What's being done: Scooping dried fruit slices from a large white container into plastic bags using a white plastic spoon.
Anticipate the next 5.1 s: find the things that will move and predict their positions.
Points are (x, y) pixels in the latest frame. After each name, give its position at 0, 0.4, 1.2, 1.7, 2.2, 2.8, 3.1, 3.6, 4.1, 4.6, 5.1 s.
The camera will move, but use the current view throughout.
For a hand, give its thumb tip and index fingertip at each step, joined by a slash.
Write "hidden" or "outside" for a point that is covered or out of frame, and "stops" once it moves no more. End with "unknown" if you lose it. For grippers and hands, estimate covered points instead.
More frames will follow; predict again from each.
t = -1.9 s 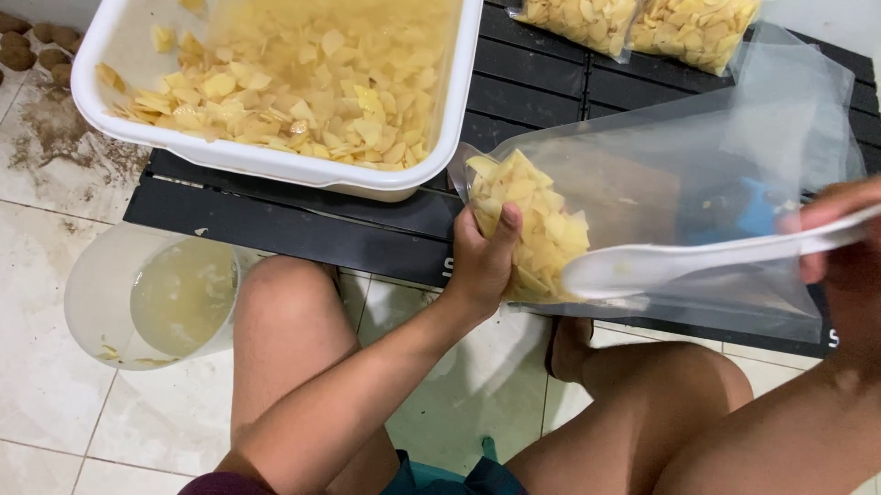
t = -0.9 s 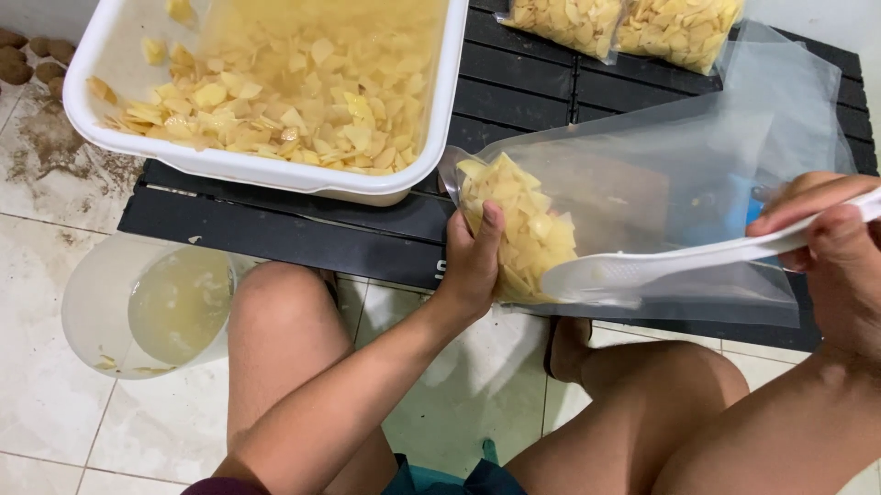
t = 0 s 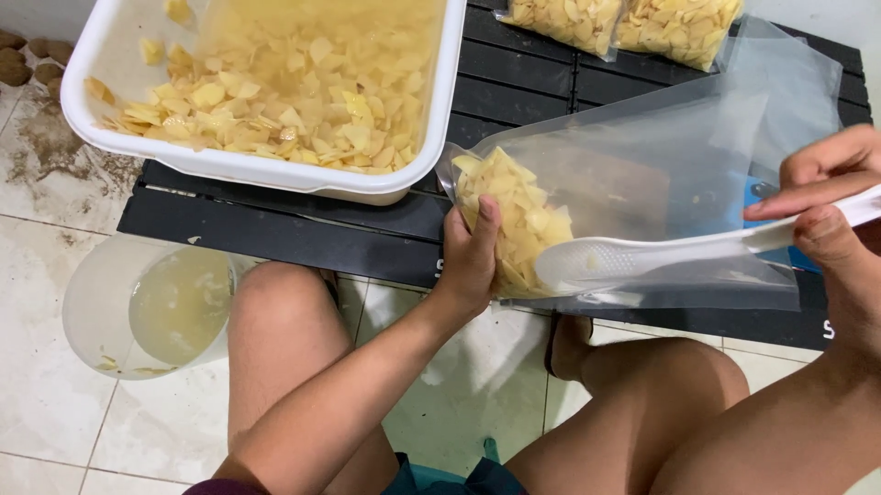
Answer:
clear plastic bag partly filled with yellow slices: (613, 209) (605, 201) (669, 194) outside outside outside outside outside outside outside outside
white plastic spoon: (695, 249) (692, 239) (654, 101) outside outside outside outside outside outside (280, 40) (307, 74)
left hand: (488, 201)/(504, 179) (483, 193)/(520, 190) (577, 287)/(520, 183) (292, 88)/outside outside outside outside outside outside outside outside
right hand: (798, 204)/(744, 207) (832, 186)/(758, 204) unknown

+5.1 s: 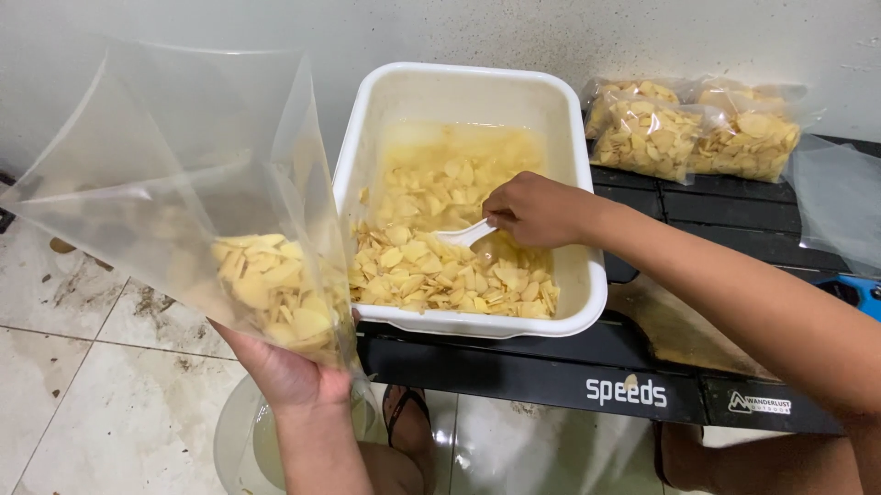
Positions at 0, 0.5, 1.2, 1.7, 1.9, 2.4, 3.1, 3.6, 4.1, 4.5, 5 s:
clear plastic bag partly filled with yellow slices: (220, 213) (221, 210) (255, 201) (254, 203) (251, 203) (245, 204) (246, 203) (249, 203) (253, 195) (260, 199) (278, 202)
white plastic spoon: (472, 234) (485, 244) (481, 278) (490, 293) (515, 281) (528, 277) (528, 281) (528, 291) (499, 300) (502, 275) (536, 244)
left hand: (195, 283)/(261, 214) (194, 284)/(256, 213) (190, 287)/(244, 216) (205, 280)/(249, 220) (199, 279)/(245, 216) (199, 279)/(248, 216) (201, 284)/(242, 221) (198, 281)/(245, 222) (200, 293)/(239, 222) (191, 290)/(248, 220) (219, 289)/(255, 235)
right hand: (491, 219)/(508, 232) (515, 231)/(519, 245) (546, 288)/(532, 291) (559, 312)/(541, 317) (570, 286)/(554, 294) (577, 268)/(558, 272) (572, 264)/(555, 275) (577, 278)/(559, 285) (534, 305)/(517, 309) (549, 262)/(531, 270) (606, 237)/(587, 241)

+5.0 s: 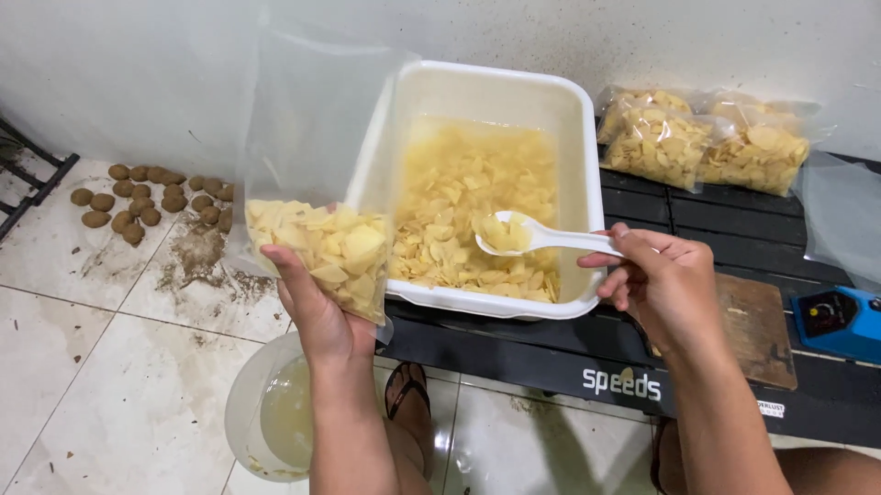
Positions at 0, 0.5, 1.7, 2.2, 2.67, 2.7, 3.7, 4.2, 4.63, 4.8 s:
clear plastic bag partly filled with yellow slices: (319, 179) (308, 168) (641, 180) (402, 170) (410, 182) (407, 181) (409, 177) (428, 176) stops
white plastic spoon: (548, 238) (574, 256) outside (599, 265) (550, 287) (551, 288) (539, 278) (539, 275) stops
left hand: (267, 248)/(294, 209) (248, 270)/(289, 198) (571, 244)/(575, 176) (373, 228)/(399, 171) (345, 229)/(376, 173) (343, 229)/(373, 175) (356, 209)/(384, 170) (365, 202)/(387, 165) (375, 204)/(382, 173) (370, 205)/(379, 170)
right hand: (614, 233)/(596, 238) (646, 253)/(624, 254) outside (665, 255)/(640, 258) (603, 279)/(582, 281) (601, 280)/(580, 282) (587, 257)/(562, 266) (593, 256)/(568, 263) (600, 254)/(573, 264) (601, 252)/(577, 262)

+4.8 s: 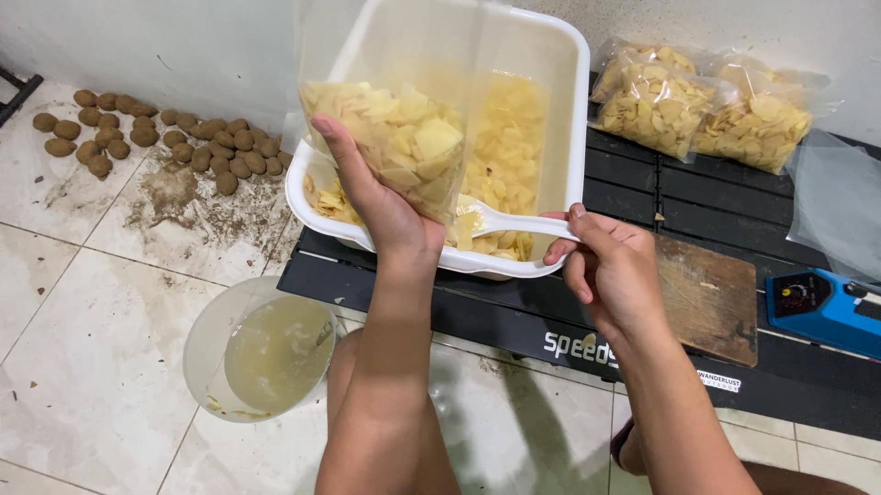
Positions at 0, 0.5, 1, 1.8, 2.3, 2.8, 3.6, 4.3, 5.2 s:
clear plastic bag partly filled with yellow slices: (391, 96) (365, 95) (378, 90) (354, 85) (349, 89) (358, 90) (348, 76) (359, 82) (347, 83)
white plastic spoon: (512, 223) (513, 231) (514, 227) (510, 232) (499, 227) (499, 223) (504, 216) (539, 220) (515, 242)
left hand: (313, 124)/(336, 92) (292, 134)/(324, 102) (309, 121)/(324, 92) (287, 126)/(311, 91) (279, 132)/(307, 99) (289, 129)/(308, 99) (278, 116)/(309, 83) (280, 129)/(310, 95) (272, 130)/(312, 95)
right hand: (577, 206)/(550, 216) (565, 215)/(537, 220) (569, 208)/(541, 216) (560, 215)/(536, 223) (547, 211)/(521, 216) (548, 206)/(522, 215) (562, 201)/(538, 216) (610, 206)/(579, 213) (578, 228)/(550, 239)

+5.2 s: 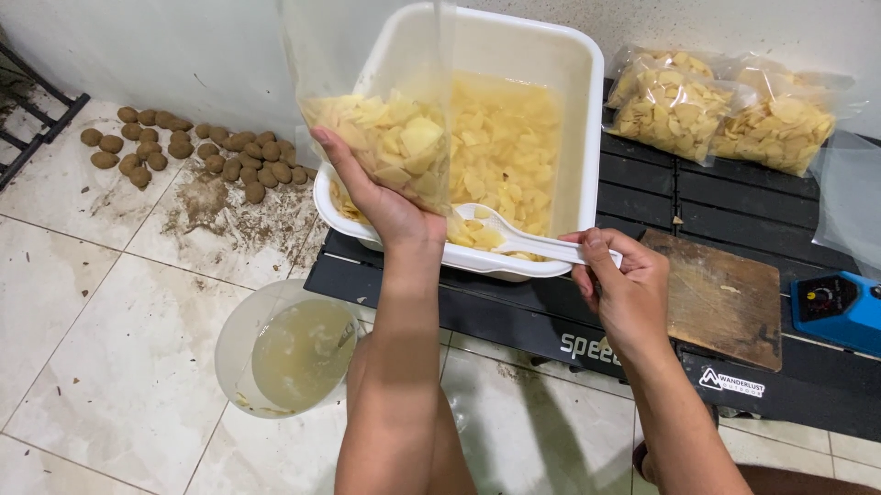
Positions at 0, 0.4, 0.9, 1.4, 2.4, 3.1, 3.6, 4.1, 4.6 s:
clear plastic bag partly filled with yellow slices: (372, 96) (369, 95) (365, 92) (344, 86) (714, 304) (745, 331) (743, 327) (743, 321) (756, 326)
white plastic spoon: (530, 243) (528, 241) (549, 217) (754, 209) outside (824, 321) (802, 325) (836, 342) (837, 348)
left hand: (305, 139)/(339, 107) (306, 134)/(339, 106) (308, 133)/(339, 105) (337, 153)/(371, 114) (626, 288)/(626, 266) (618, 280)/(630, 272) (606, 282)/(640, 270) (641, 289)/(639, 272) (655, 295)/(647, 271)
right hand: (591, 230)/(564, 241) (587, 226)/(562, 237) (624, 210)/(593, 213) (858, 210)/(826, 218) outside outside/(876, 323) (880, 301)/(842, 328) outside/(868, 340) outside/(869, 347)

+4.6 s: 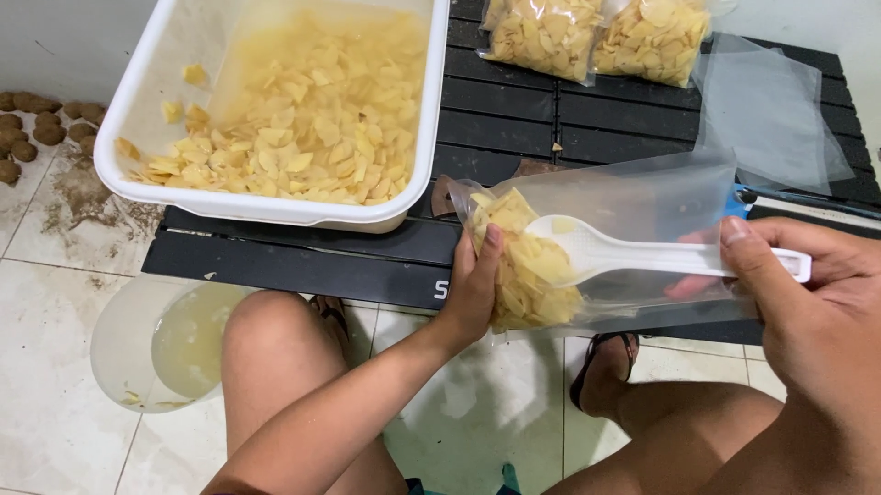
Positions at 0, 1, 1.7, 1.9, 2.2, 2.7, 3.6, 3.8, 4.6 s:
white plastic spoon: (654, 256) (646, 236) (667, 260) (640, 256) (645, 246) (642, 244) (652, 250) (655, 240) (701, 222)
left hand: (493, 225)/(504, 202) (490, 235)/(497, 206) (501, 249)/(501, 203) (499, 247)/(500, 205) (491, 241)/(502, 203) (485, 234)/(499, 202) stops
right hand: (723, 218)/(683, 250) (713, 201)/(682, 222) (744, 212)/(704, 239) (704, 205)/(677, 239) (720, 200)/(684, 235) (709, 204)/(675, 228) (719, 204)/(683, 233) (732, 195)/(695, 220) (784, 183)/(734, 204)

